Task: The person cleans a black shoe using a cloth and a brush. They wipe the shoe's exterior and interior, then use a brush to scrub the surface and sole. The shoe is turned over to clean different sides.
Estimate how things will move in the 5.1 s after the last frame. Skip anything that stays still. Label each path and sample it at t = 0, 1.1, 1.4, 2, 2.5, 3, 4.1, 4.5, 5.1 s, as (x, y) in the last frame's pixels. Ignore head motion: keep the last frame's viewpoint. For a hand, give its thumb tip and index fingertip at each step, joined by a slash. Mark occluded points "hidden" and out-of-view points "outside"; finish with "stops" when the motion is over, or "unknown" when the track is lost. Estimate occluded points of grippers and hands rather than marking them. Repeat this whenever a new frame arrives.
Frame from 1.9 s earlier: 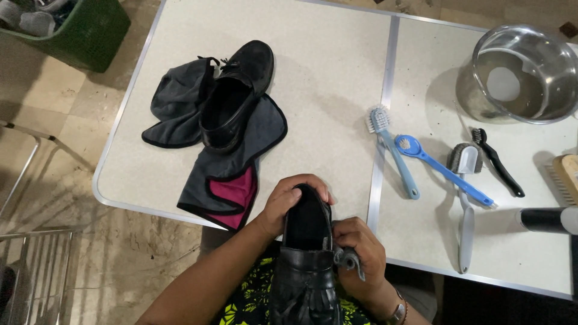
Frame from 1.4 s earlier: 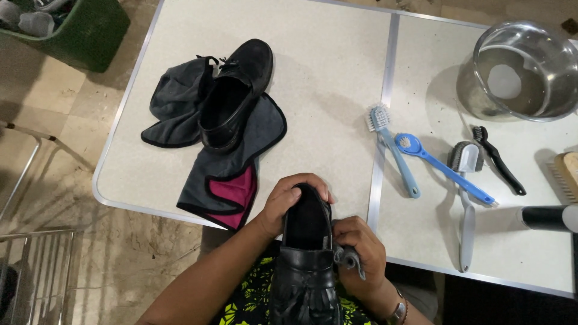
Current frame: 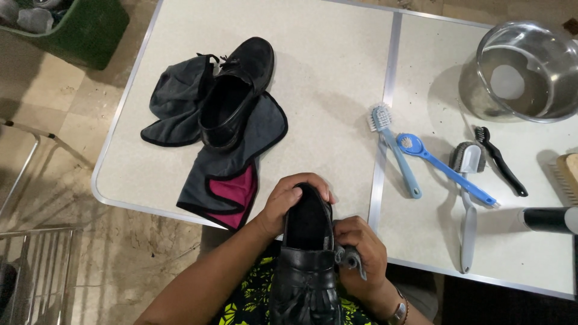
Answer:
grey cleaning cloth: (350, 258) (349, 258) (350, 258) (350, 257) (350, 257) (349, 257) (349, 258) (356, 235) (360, 213)
left hand: (302, 192)/(326, 199) (303, 193)/(326, 199) (303, 193)/(326, 199) (302, 192)/(326, 198) (302, 191)/(326, 199) (302, 192)/(325, 198) (303, 192)/(325, 199) (303, 193)/(327, 199) (304, 190)/(319, 190)
right hand: (342, 240)/(339, 245) (342, 239)/(340, 247) (344, 238)/(340, 247) (342, 239)/(339, 245) (343, 238)/(340, 246) (342, 238)/(340, 246) (340, 238)/(340, 246) (355, 222)/(350, 220) (343, 202)/(348, 200)

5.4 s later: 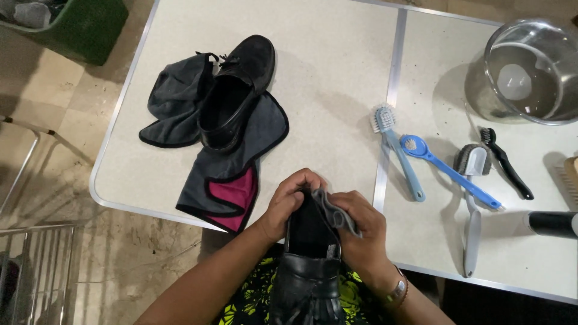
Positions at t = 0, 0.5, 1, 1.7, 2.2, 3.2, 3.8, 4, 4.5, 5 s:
grey cleaning cloth: (337, 215) (336, 205) (350, 268) (355, 259) (342, 257) (357, 282) (333, 199) (336, 196) (341, 222) (370, 262)
left hand: (304, 194)/(316, 194) (305, 194)/(320, 190) (303, 194)/(316, 193) (302, 195)/(315, 193) (301, 195)/(313, 194) (305, 196)/(320, 195) (303, 196)/(320, 164) (302, 202)/(321, 160) (303, 201)/(323, 165) (307, 201)/(321, 203)
right hand: (335, 214)/(326, 208) (340, 202)/(333, 196) (348, 280)/(335, 264) (340, 255)/(341, 252) (343, 257)/(326, 249) (361, 309)/(351, 299) (328, 197)/(321, 193) (329, 193)/(322, 184) (334, 223)/(328, 205) (370, 257)/(364, 247)

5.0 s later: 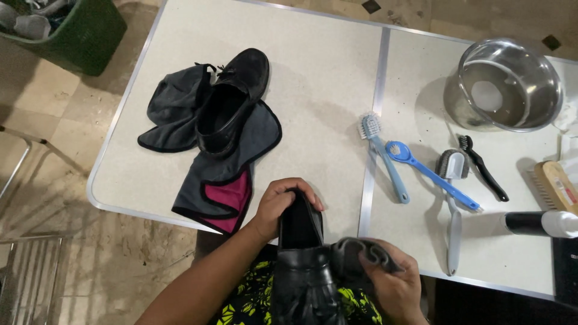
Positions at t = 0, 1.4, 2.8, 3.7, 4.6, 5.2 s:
black tassel loafer: (303, 261) (319, 223) (308, 203) (304, 204) (297, 209) (296, 212)
grey cleaning cloth: (359, 260) (340, 268) (336, 205) (330, 196) (326, 193) (337, 171)
left hand: (300, 200)/(313, 202) (290, 265)/(265, 267) (294, 218)/(278, 243) (283, 220)/(269, 245) (267, 217)/(252, 246) (253, 214)/(244, 245)
right hand: (359, 255)/(354, 245) (335, 258)/(338, 265) (321, 247)/(315, 228) (317, 228)/(308, 209) (329, 217)/(308, 197) (330, 182)/(322, 169)

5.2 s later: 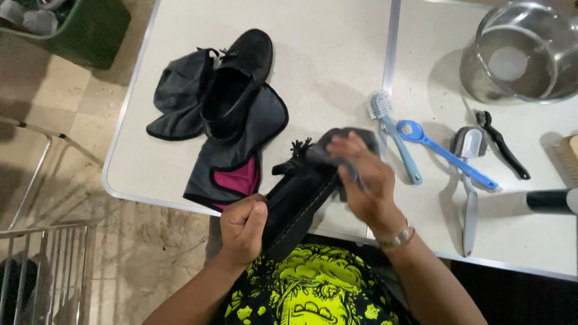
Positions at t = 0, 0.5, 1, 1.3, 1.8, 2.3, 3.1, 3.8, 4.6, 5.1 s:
grey cleaning cloth: (343, 153) (328, 169) (341, 149) (345, 145) (339, 162) (343, 142) (337, 145) (343, 146) stops
left hand: (260, 199)/(252, 229) (260, 200)/(244, 227) (257, 196)/(242, 222) (258, 198)/(241, 224) (259, 200)/(242, 225) (259, 200)/(243, 225) (259, 200)/(244, 226) (261, 202)/(248, 229) stops
right hand: (337, 164)/(328, 151) (328, 189)/(318, 181) (340, 163)/(334, 149) (343, 160)/(335, 147) (334, 180)/(325, 166) (344, 148)/(332, 137) (340, 148)/(326, 138) (348, 152)/(336, 138) stops

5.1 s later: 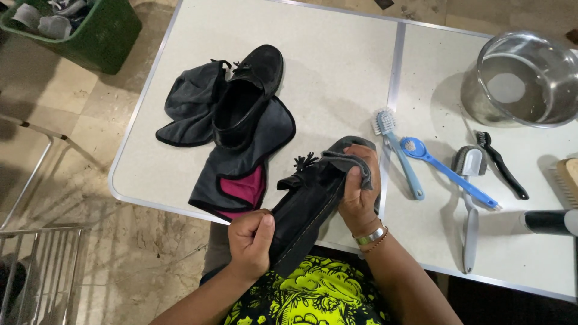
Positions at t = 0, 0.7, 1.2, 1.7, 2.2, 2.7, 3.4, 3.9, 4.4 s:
black tassel loafer: (309, 206) (309, 206) (309, 206) (309, 202) (321, 208) (319, 239) (312, 187) (341, 220) (296, 195)
grey cleaning cloth: (350, 160) (350, 160) (349, 162) (334, 206) (336, 243) (375, 236) (375, 215) (400, 207) (406, 199)
left hand: (269, 215)/(256, 242) (270, 215)/(257, 243) (270, 215)/(256, 243) (280, 221)/(272, 244) (298, 215)/(281, 244) outside/(369, 244) (288, 288)/(272, 174) (310, 258)/(314, 213) (210, 212)/(244, 168)
right hand: (357, 167)/(345, 156) (357, 166)/(345, 155) (356, 171)/(346, 162) (309, 242)/(307, 229) (363, 272)/(339, 260) (375, 312)/(369, 256) (417, 214)/(403, 201) (407, 288)/(402, 243) (405, 210)/(429, 198)

